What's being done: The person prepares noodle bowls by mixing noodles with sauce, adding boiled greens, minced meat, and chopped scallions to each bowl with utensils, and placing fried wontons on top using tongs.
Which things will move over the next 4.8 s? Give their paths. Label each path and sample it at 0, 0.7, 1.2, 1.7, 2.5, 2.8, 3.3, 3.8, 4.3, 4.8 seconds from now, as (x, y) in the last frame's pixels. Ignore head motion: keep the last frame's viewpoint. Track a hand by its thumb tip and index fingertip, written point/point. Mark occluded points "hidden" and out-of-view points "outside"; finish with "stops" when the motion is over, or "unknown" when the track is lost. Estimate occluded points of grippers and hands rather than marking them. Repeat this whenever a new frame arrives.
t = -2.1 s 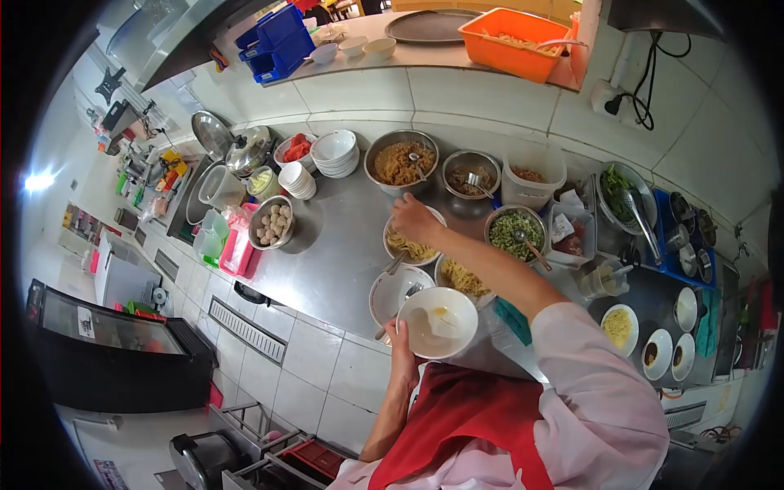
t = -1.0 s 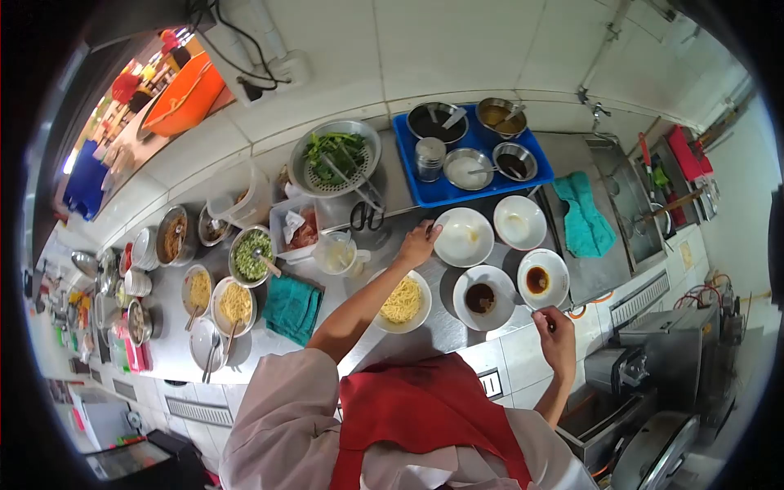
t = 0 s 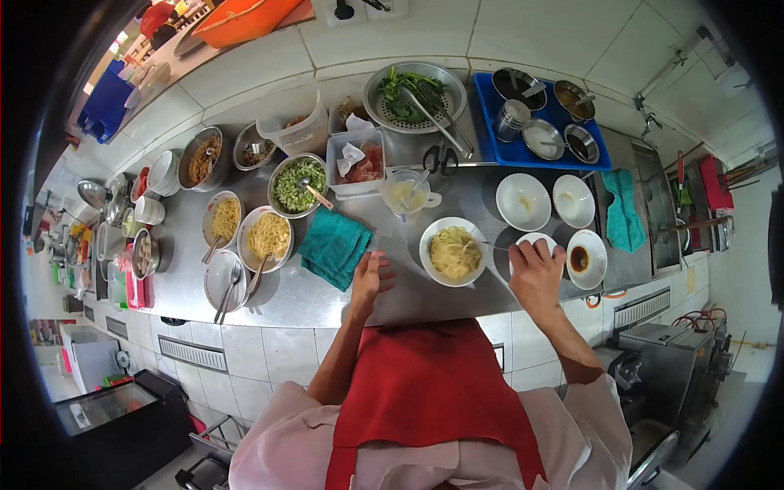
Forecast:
portion of yellow noodles: (454, 252) (443, 251) (449, 253) (453, 250) (446, 257) (448, 251) (438, 257) (449, 252) (451, 250) (444, 254)
metal fork: (486, 244) (477, 245) (491, 256) (487, 258) (483, 261) (473, 256) (475, 256) (489, 252) (473, 259) (475, 247)
left hand: (373, 251)/(383, 253) (402, 260)/(410, 261) (426, 255)/(423, 238) (428, 280)/(406, 230) (419, 254)/(427, 225) (346, 291)/(344, 276) (312, 338)/(318, 337) (305, 330)/(316, 332) (321, 329)/(323, 328) (331, 329)/(331, 324)
right hand: (514, 261)/(510, 255) (503, 273)/(500, 263) (505, 268)/(506, 268) (497, 264)/(498, 264) (502, 276)/(499, 273) (489, 261)/(488, 259) (501, 279)/(496, 275) (503, 260)/(504, 259) (487, 264)/(486, 261) (491, 266)/(491, 262)

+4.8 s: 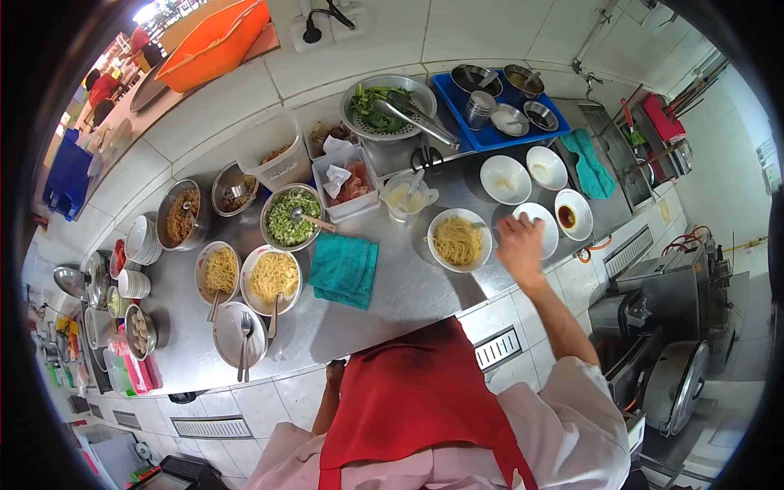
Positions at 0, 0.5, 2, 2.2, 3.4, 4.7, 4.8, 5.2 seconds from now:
white ceramic bowl: (459, 240) (459, 240) (459, 241) (460, 242) (460, 241) (458, 241) (456, 244) (378, 301)
portion of yellow noodles: (458, 240) (452, 241) (465, 239) (453, 246) (455, 244) (455, 242) (452, 244) (382, 298)
metal fork: (485, 225) (471, 241) (489, 206) (458, 224) (481, 222) (482, 227) (475, 234) (404, 279)
left hand: (353, 358)/(350, 353) (359, 353)/(356, 351) (412, 250)/(421, 249) (417, 247)/(427, 245) (432, 268)/(428, 258) (439, 259)/(429, 243) (439, 260)/(432, 243) (359, 318)/(346, 299)
right hand: (505, 237)/(504, 233) (481, 237)/(482, 237) (509, 210)/(505, 208) (475, 216)/(475, 216) (494, 217)/(492, 213) (495, 219)/(492, 214) (484, 230)/(486, 227) (414, 273)/(413, 267)

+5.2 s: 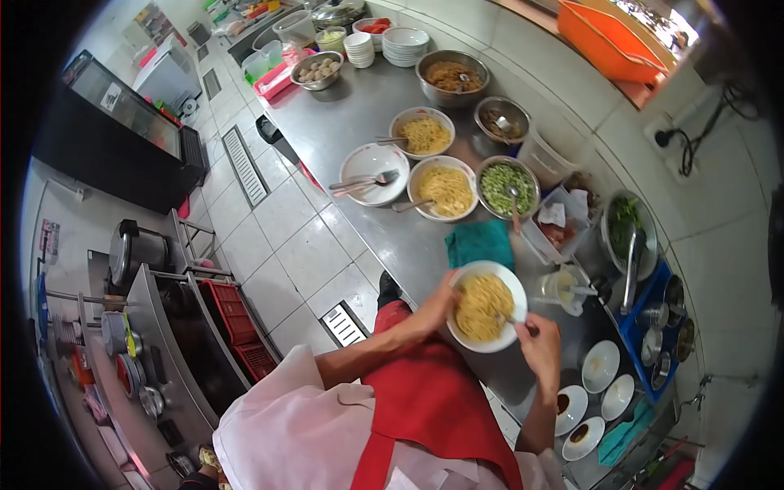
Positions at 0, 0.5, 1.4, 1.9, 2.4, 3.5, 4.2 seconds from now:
white ceramic bowl: (486, 306) (367, 165) (314, 154) (332, 141) (319, 146) (290, 150) (286, 159)
portion of yellow noodles: (483, 306) (377, 167) (364, 153) (364, 143) (383, 174) (372, 166) (374, 167)
metal fork: (508, 320) (404, 171) (382, 152) (397, 160) (410, 168) (384, 138) (373, 145)
left hand: (458, 293)/(467, 272) (357, 150)/(363, 156) (296, 144)/(310, 142) (316, 130)/(329, 127) (300, 137)/(313, 134) (269, 146)/(280, 141) (264, 158)/(274, 154)
right hand: (518, 326)/(521, 323) (414, 169)/(419, 174) (397, 148)/(399, 147) (396, 127)/(398, 129) (427, 155)/(428, 158) (392, 148)/(389, 146) (392, 144)/(391, 144)

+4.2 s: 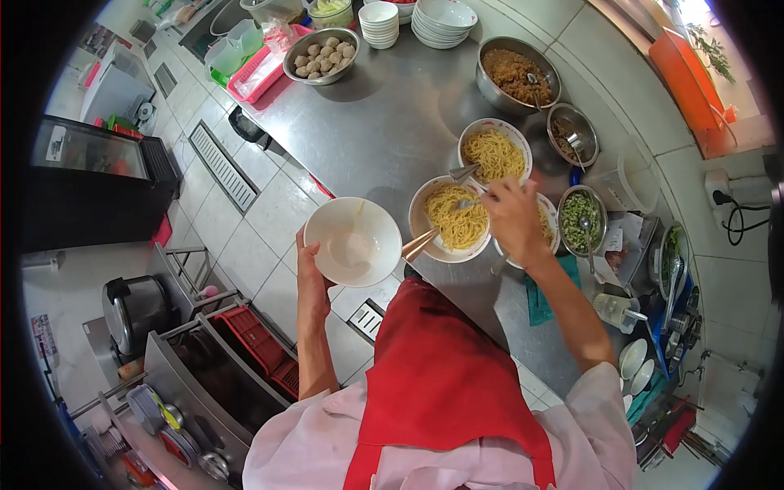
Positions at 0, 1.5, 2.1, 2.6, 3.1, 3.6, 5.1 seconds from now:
white ceramic bowl: (352, 241) (557, 352) (612, 355) (621, 341) stops
portion of yellow noodles: (456, 217) (474, 223) stops
metal fork: (469, 202) (653, 331) hidden hidden hidden hidden hidden
metal tongs: (671, 292) (671, 292) (671, 292) (671, 292) (690, 294) (691, 317) (536, 191)
metal colander with greens: (673, 260) (673, 260) (673, 260) (673, 260) (673, 260) (675, 263) (452, 196)
left hand: (314, 243)/(316, 220) (551, 319)/(551, 299) (604, 352)/(608, 334) (588, 375)/(592, 351) (561, 338)/(558, 325) (668, 260)/(669, 233) (403, 220)/(399, 182)
right hand: (498, 205)/(495, 204) (655, 345)/(655, 342) (623, 430)/(629, 425) (641, 393)/(648, 381) (679, 312)/(688, 303) (681, 340)/(691, 330) (557, 232)/(551, 213)

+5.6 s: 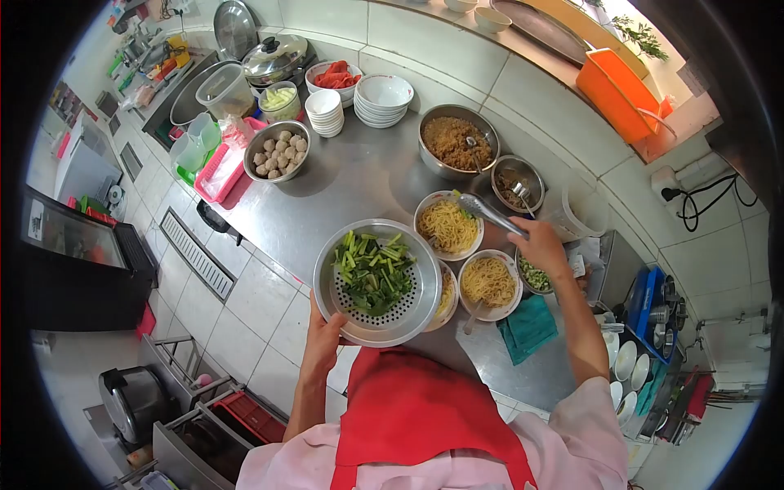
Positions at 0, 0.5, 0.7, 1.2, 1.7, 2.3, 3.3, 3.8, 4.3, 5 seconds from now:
metal tongs: (492, 214) (498, 216) (486, 216) (487, 220) (486, 237) (474, 259) (530, 280) (468, 248) (525, 257) (467, 274)
metal colander with greens: (377, 282) (366, 274) (365, 272) (364, 269) (378, 267) (408, 273) (401, 270) (422, 288) (407, 282) (339, 281)
left hand: (345, 316)/(332, 284) (334, 317)/(317, 281) (332, 314)/(312, 278) (331, 311)/(311, 275) (341, 304)/(327, 270) (365, 302)/(357, 266) (357, 301)/(347, 267) (373, 303)/(371, 261) (356, 298)/(353, 262) (297, 312)/(281, 279)
right hand: (512, 236)/(513, 218) (512, 239)/(515, 221) (504, 239)/(507, 220) (504, 247)/(507, 228) (512, 263)/(511, 238) (502, 285)/(502, 260) (547, 304)/(551, 281) (518, 254)/(492, 235) (561, 278)/(553, 253) (496, 293)/(494, 276)

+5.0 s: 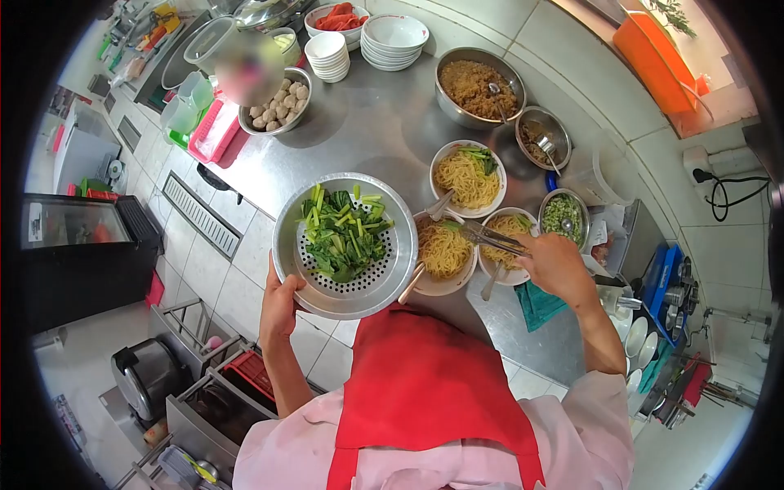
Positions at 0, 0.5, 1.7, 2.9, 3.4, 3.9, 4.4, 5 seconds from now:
metal tongs: (490, 238) (483, 229) (483, 242) (470, 240) (472, 250) (466, 263) (460, 273) (478, 264)
metal colander with greens: (345, 245) (370, 258) (361, 261) (364, 264) (362, 263) (378, 264) (408, 236) (402, 224)
left hand: (299, 281)/(281, 243) (316, 280)/(311, 237) (305, 277)/(304, 236) (310, 284)/(309, 238) (310, 283)/(306, 237) (325, 281)/(324, 235) (376, 279)/(354, 236) (369, 270)/(351, 232)
right hand: (521, 261)/(520, 242) (528, 260)/(517, 223) (518, 267)/(515, 243) (510, 271)/(511, 231) (506, 271)/(512, 256) (515, 296)/(508, 247) (489, 317)/(497, 273) (511, 295)/(510, 266)

